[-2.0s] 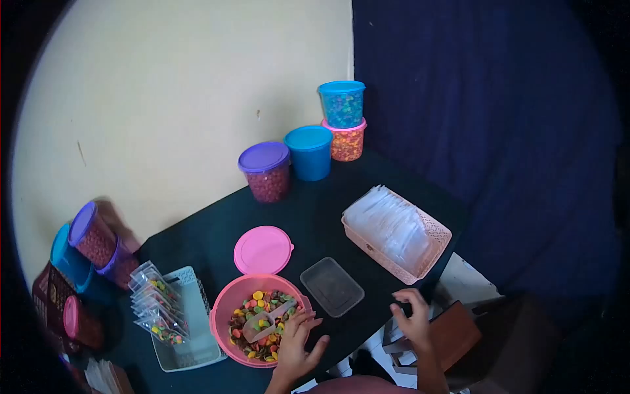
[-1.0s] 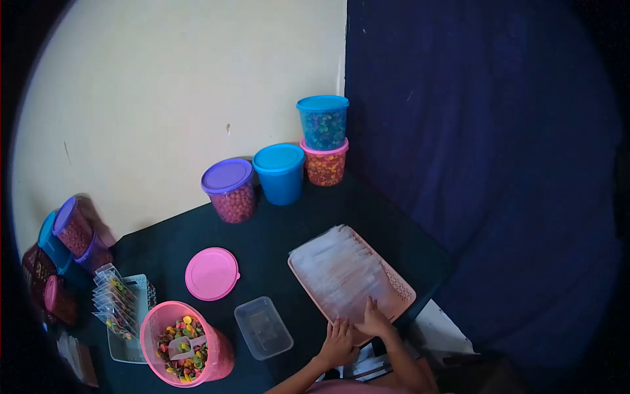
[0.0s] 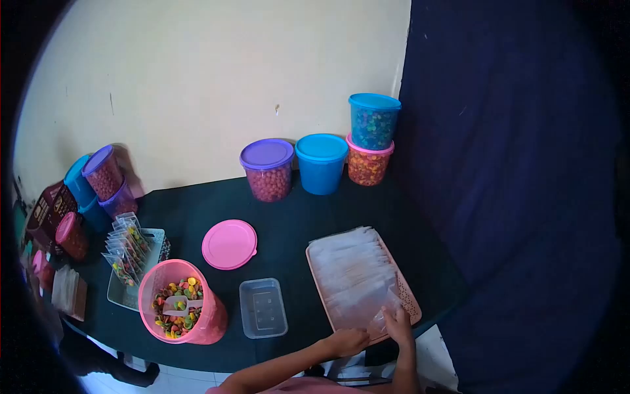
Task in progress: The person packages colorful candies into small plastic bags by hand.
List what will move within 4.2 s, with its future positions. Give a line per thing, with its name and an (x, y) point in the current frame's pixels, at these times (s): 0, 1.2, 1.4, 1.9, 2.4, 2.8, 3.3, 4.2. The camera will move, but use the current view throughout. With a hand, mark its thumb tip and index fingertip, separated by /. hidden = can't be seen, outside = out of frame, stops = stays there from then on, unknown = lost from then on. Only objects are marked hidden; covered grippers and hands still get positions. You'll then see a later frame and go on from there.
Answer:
clear zip bag: (385, 313) (207, 339) (149, 334) (119, 325) (100, 301) (118, 298) (118, 302) (141, 309)
left hand: (366, 350)/(365, 340) (170, 346)/(171, 341) (130, 331)/(130, 327) (99, 306)/(95, 303) (107, 334)/(100, 309) (111, 332)/(106, 305) (120, 335)/(115, 312) (133, 332)/(125, 327)
right hand: (383, 309)/(387, 299) (241, 329)/(238, 326) (174, 338)/(172, 333) (132, 336)/(133, 333) (96, 326)/(97, 318) (125, 330)/(128, 323) (120, 335)/(122, 319) (144, 326)/(142, 321)

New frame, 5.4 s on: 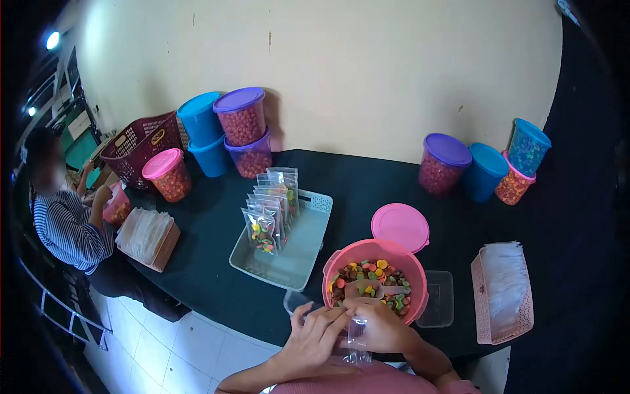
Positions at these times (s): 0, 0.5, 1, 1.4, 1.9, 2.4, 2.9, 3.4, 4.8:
clear zip bag: (345, 333) (336, 320) (333, 313) (334, 314) (335, 315) (334, 316) (333, 314) (338, 294) (309, 274)
translucent plastic scoop: (368, 290) (368, 290) (364, 293) (366, 289) (367, 287) (369, 284) (378, 297) (383, 302) (375, 301)
left hand: (355, 368)/(351, 313) (346, 340)/(334, 302) (341, 328)/(327, 294) unknown
right hand: (337, 341)/(340, 316) (337, 325)/(345, 307) (367, 312)/(363, 300) (381, 301)/(377, 286) (393, 292)/(388, 281) (392, 288)/(388, 280) (393, 305)/(403, 285) (410, 291)/(401, 306) (387, 304)/(384, 306)

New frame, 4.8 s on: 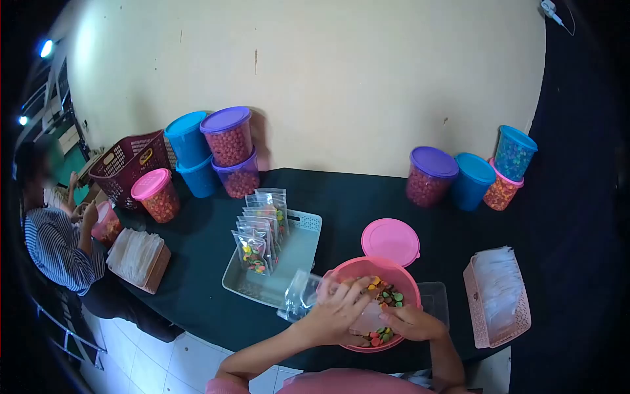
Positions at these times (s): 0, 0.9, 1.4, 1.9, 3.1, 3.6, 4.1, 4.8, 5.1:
clear zip bag: (303, 295) (309, 278) (312, 273) (296, 263) (343, 316) (351, 315) (349, 312) (340, 317) (355, 333)
translucent plastic scoop: (370, 317) (349, 307) (351, 307) (325, 299) (339, 317) (372, 313) (380, 312) (376, 317) (373, 332)
left hand: (364, 334)/(374, 293) (347, 306)/(340, 294) (347, 302)/(339, 285) (323, 294)/(322, 278) (298, 300)/(302, 309) (310, 298)/(311, 313) (314, 297)/(316, 304) (318, 306)/(295, 285) (373, 358)/(370, 312)
right hand: (382, 320)/(379, 322) (364, 325)/(368, 317) (359, 327)/(364, 314) (361, 333)/(354, 337) (388, 329)/(393, 323) (420, 306)/(420, 320) (430, 295)/(426, 319) (423, 300)/(419, 323) (411, 311)/(409, 331)

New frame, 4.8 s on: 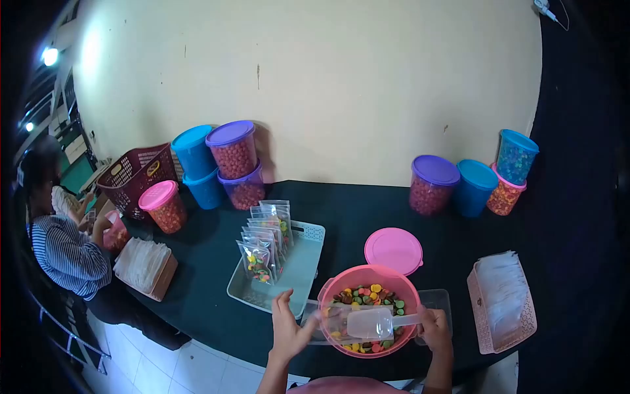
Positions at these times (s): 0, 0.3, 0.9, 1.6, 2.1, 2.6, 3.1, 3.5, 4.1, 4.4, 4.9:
clear zip bag: (340, 323) (353, 338) (327, 335) (334, 338) (329, 338) (329, 336) (329, 335) (312, 330) (301, 337) (303, 332) (308, 326)
translucent plastic scoop: (375, 323) (371, 337) (396, 302) (370, 286) (361, 306) (356, 310) (355, 309) (362, 307) (370, 299) (373, 303) (376, 301)
left hand: (318, 312)/(295, 291) (371, 363)/(368, 318) (335, 356)/(329, 315) (344, 362)/(333, 318) (342, 360)/(331, 315) (337, 357)/(334, 314) (341, 351)/(340, 314) (327, 348)/(328, 313) (353, 332)/(349, 298) (361, 332)/(361, 298) (367, 327)/(368, 295)
right hand: (421, 306)/(418, 328) (409, 317)/(408, 337) (438, 292)/(434, 309) (384, 293)/(383, 277) (375, 311)/(376, 296) (366, 310)/(361, 304) (376, 303)/(353, 300) (378, 303)/(365, 301) (392, 292)/(381, 293) (391, 296)/(381, 294) (388, 313)/(375, 292)

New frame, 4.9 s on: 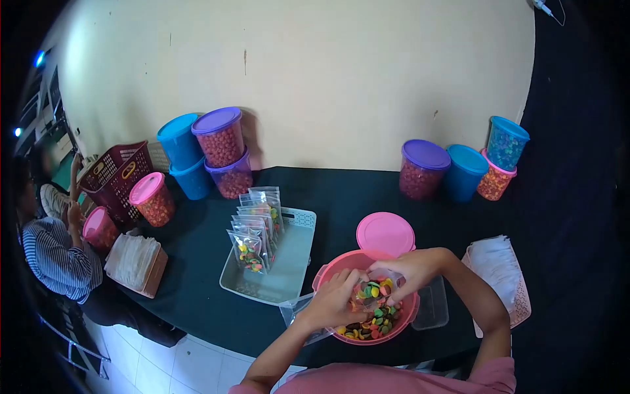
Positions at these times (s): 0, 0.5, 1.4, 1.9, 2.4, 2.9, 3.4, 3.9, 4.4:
clear zip bag: (306, 315) (312, 317) (328, 321) (372, 308) (371, 301) (339, 281) (353, 284) (352, 291) (371, 293)
translucent plastic scoop: (375, 287) (380, 285) (391, 277) (397, 261) (386, 266) (379, 296) (383, 292) stops
left hand: (367, 314)/(366, 281) (374, 314)/(369, 273) (389, 309)/(379, 271) (407, 282)/(394, 245) (396, 289)/(383, 248) (363, 284)/(325, 235) (381, 293)/(332, 251) (366, 305)/(363, 281) (373, 309)/(373, 294)
right hand: (388, 298)/(373, 278) (394, 304)/(372, 275) (408, 297)/(382, 280) (418, 274)/(410, 250) (411, 274)/(394, 261) (386, 314)/(380, 290) (347, 317)/(352, 289) (358, 316)/(367, 276) (375, 285)/(376, 266)

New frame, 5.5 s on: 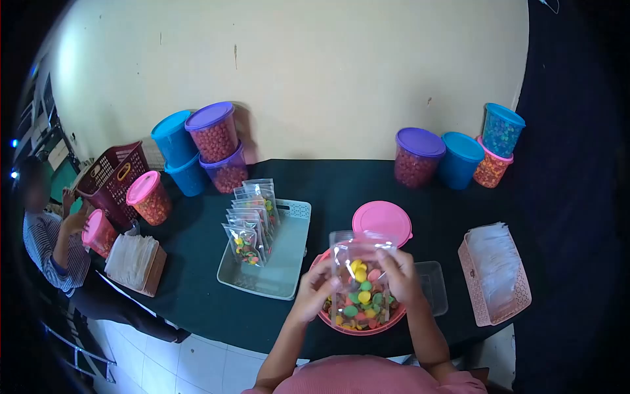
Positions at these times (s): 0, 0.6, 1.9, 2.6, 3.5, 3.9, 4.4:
clear zip bag: (360, 282) (350, 310) (287, 340) (259, 333) (215, 285) (222, 284) (225, 278)
left hand: (341, 280)/(344, 264) (319, 288)/(320, 294) (274, 321)/(279, 324) (250, 316)/(250, 318) (219, 268)/(223, 268) (219, 266)/(220, 265) (218, 259)/(217, 265)
right hand: (381, 251)/(365, 246) (366, 283)/(359, 276) (299, 318)/(294, 320) (258, 313)/(257, 313) (222, 268)/(226, 269) (234, 269)/(238, 274) (221, 284)/(228, 271)

